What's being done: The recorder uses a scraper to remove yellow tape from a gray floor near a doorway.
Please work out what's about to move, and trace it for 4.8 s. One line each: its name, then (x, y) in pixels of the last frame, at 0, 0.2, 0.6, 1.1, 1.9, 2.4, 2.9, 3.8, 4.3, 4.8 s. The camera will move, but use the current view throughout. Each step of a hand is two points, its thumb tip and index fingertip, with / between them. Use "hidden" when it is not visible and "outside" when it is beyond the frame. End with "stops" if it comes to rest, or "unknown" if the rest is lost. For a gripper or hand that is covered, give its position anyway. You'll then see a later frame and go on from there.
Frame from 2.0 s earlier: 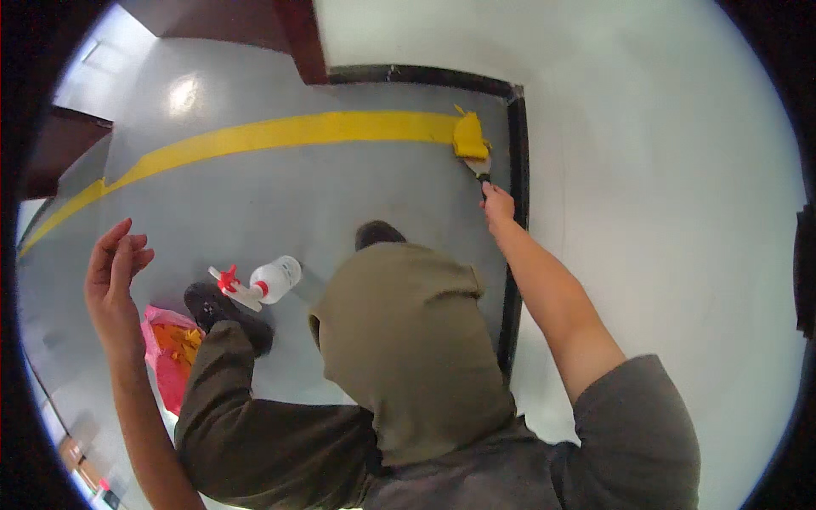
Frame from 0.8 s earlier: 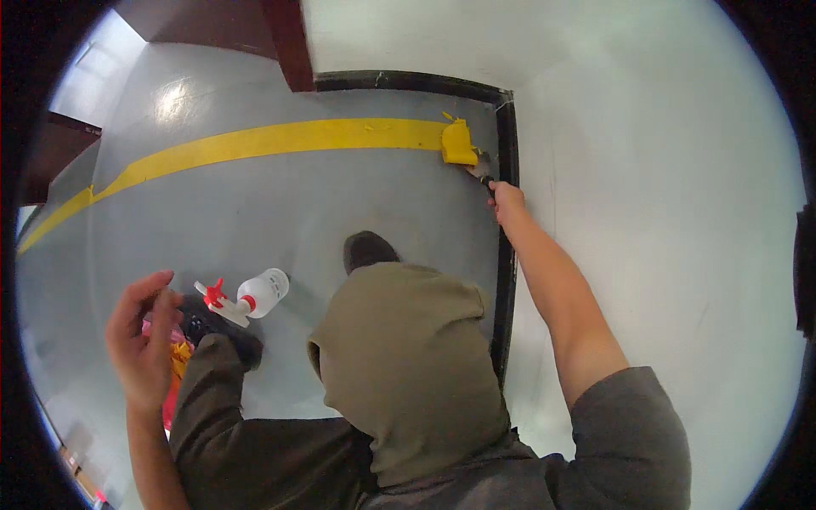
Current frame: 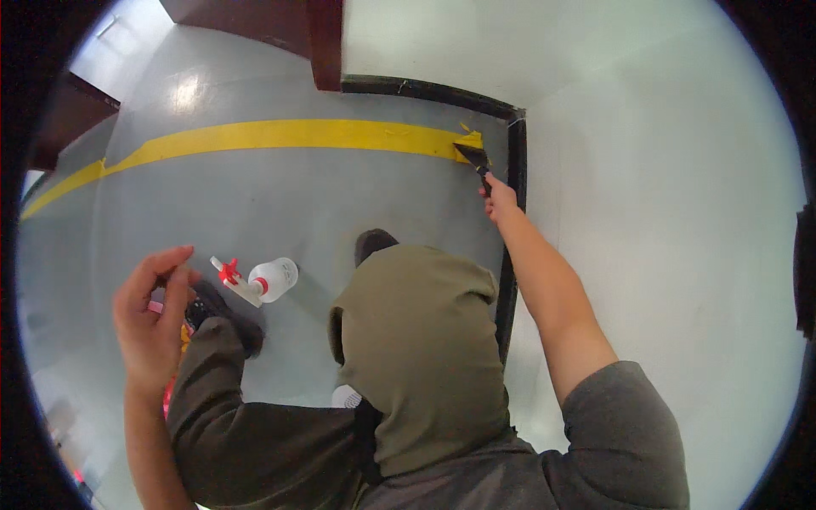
metal scraper with black handle: (481, 167) (481, 203) (475, 182) (467, 186) (500, 187) (500, 185) (510, 177) (492, 191) (496, 181) (484, 175)
peeled strip of yellow tape: (469, 144) (467, 149) (474, 148) (471, 152) (478, 152) (470, 155) (475, 155) (485, 152) (477, 147) (478, 140)
left hand: (177, 270)/(186, 252) (174, 269)/(181, 252) (181, 269)/(187, 251) (178, 274)/(184, 256) (175, 273)/(182, 254) (189, 269)/(197, 252) (187, 274)/(195, 260) (199, 280)/(207, 262) (207, 284)/(216, 268) (211, 288)/(218, 269)
right hand: (487, 173)/(486, 183) (490, 210)/(484, 218) (479, 189)/(474, 202) (468, 189)/(462, 204) (508, 194)/(505, 203) (511, 188)/(512, 198) (523, 171)/(532, 176) (490, 207)/(485, 218) (501, 183)/(498, 197) (487, 179)/(483, 190)

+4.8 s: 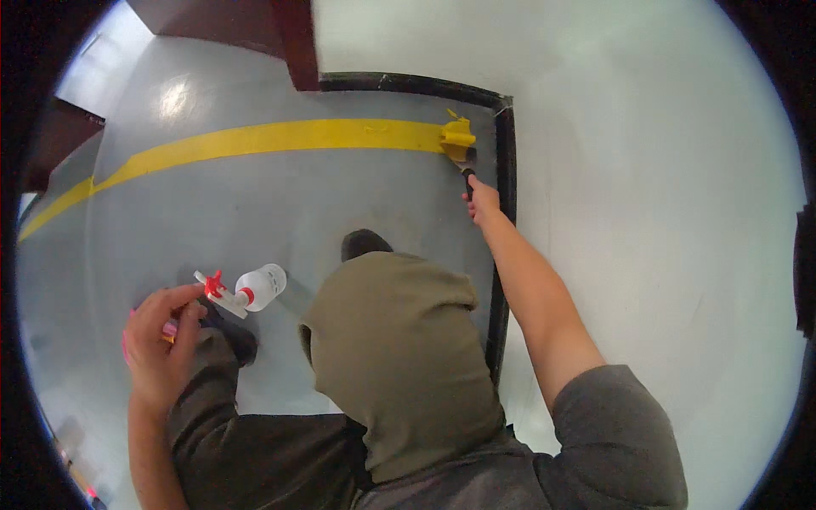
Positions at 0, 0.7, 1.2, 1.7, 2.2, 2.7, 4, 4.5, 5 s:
metal scraper with black handle: (467, 168) (462, 214) (487, 209) (486, 194) (485, 173) (479, 181) (484, 179) (477, 194) (472, 181)
left hand: (190, 308)/(194, 290) (182, 312)/(186, 292) (178, 313)/(184, 296) (182, 314)/(184, 295) (169, 306)/(174, 289) (169, 310)/(173, 293) (162, 312)/(167, 297) stops
right hand: (470, 173)/(467, 184) (468, 222)/(463, 229) (491, 215)/(489, 226) (487, 193)/(484, 202) (477, 174)/(473, 182) (472, 192)/(467, 202) (474, 184)/(472, 192) (468, 195)/(466, 204) (457, 184)/(452, 190)

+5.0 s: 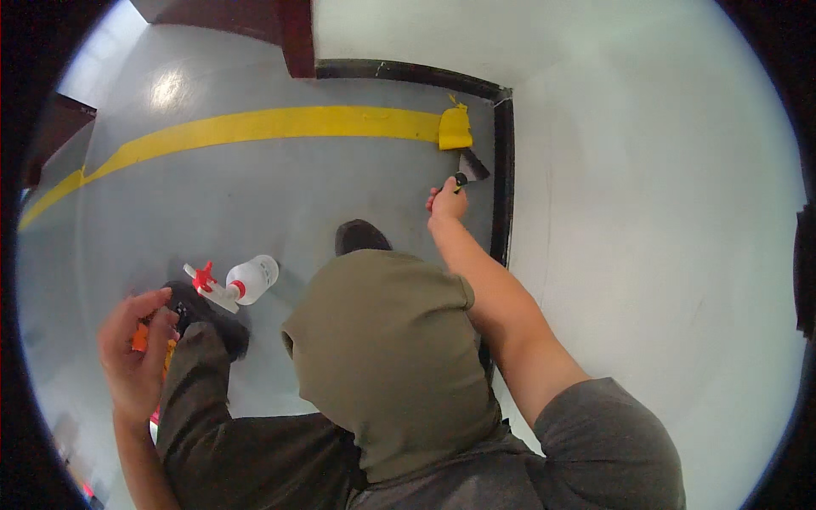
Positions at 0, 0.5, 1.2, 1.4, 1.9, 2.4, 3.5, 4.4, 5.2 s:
metal scraper with black handle: (464, 175) (456, 163) (459, 152) (468, 155) (466, 131) (432, 132) (461, 185) (456, 188) (491, 175)
peeled strip of yellow tape: (455, 129) (447, 126) (444, 123) (454, 123) (447, 125) (419, 115) (424, 135) (429, 137) (435, 132)
right hand: (450, 177)/(444, 183) (442, 175)/(451, 177) (449, 162)/(452, 167) (454, 166)/(459, 169) (459, 145)/(468, 144) (422, 150)/(435, 143) (466, 189)/(465, 201) (454, 188)/(450, 201) (494, 180)/(497, 186)

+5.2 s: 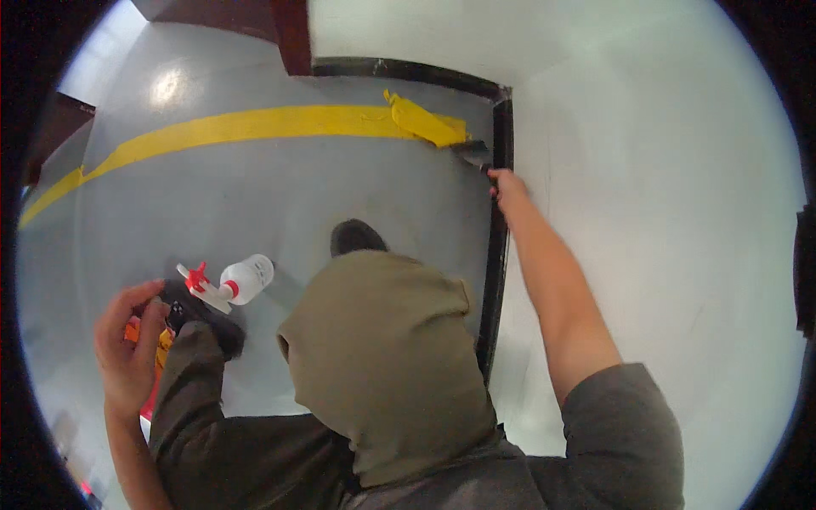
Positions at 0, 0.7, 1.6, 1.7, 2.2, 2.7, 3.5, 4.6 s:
metal scraper with black handle: (482, 164) (459, 177) (462, 178) (457, 191) (474, 164) (455, 171) (458, 173) (450, 192)
left hand: (151, 308)/(154, 291) (160, 320)/(163, 303) (156, 316)/(161, 298) stops
right hand: (486, 169)/(489, 176) (456, 184)/(451, 194) (455, 189)/(452, 199) (456, 188)/(451, 198) (461, 173)/(455, 186) (453, 182)/(446, 195) (452, 178)/(445, 191) (449, 205)/(448, 211)

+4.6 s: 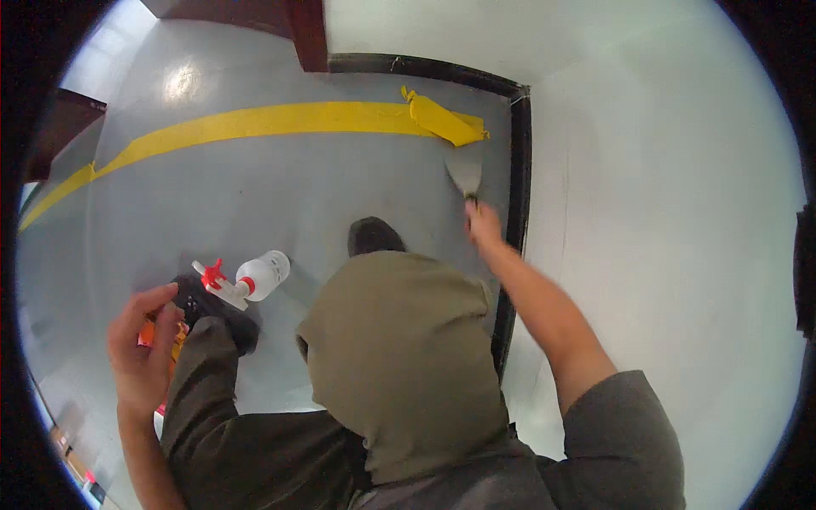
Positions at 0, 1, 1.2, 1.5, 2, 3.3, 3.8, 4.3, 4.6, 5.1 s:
metal scraper with black handle: (469, 191) (470, 177) (473, 199) (492, 167) (487, 180) (500, 173) (484, 135) (494, 203) (500, 183) (485, 150)
left hand: (168, 311)/(171, 295) (171, 312)/(174, 294) (171, 314)/(173, 297) (177, 310)/(179, 291) (167, 309)/(171, 293) (185, 283)/(190, 267) stops
right hand: (468, 204)/(467, 210) (469, 185)/(469, 196) (475, 208)/(472, 218) (490, 174)/(487, 183) (484, 185)/(485, 191) (504, 187)/(496, 191) (492, 148)/(484, 155) (500, 207)/(494, 211) (505, 195)/(500, 202) (491, 155)/(486, 161)

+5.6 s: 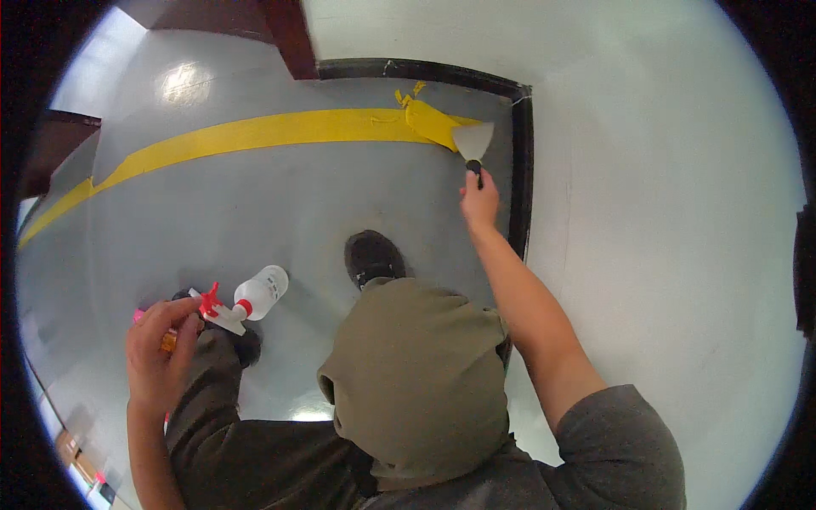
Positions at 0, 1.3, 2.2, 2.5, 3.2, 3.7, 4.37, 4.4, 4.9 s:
metal scraper with black handle: (473, 157) (465, 176) (484, 201) (482, 186) (488, 166) (494, 184) (476, 204) (479, 198) (484, 178)
left hand: (188, 324)/(193, 307) (180, 334)/(184, 319) (172, 336)/(175, 319) (183, 332)/(187, 315) (168, 325)/(171, 310) stops
right hand: (469, 172)/(477, 168) (468, 177)/(466, 185) (486, 205)/(480, 211) (484, 190)/(478, 198) (494, 177)/(489, 185) (494, 196)/(490, 202) (479, 206)/(471, 217) (482, 197)/(475, 208) (479, 187)/(474, 194)

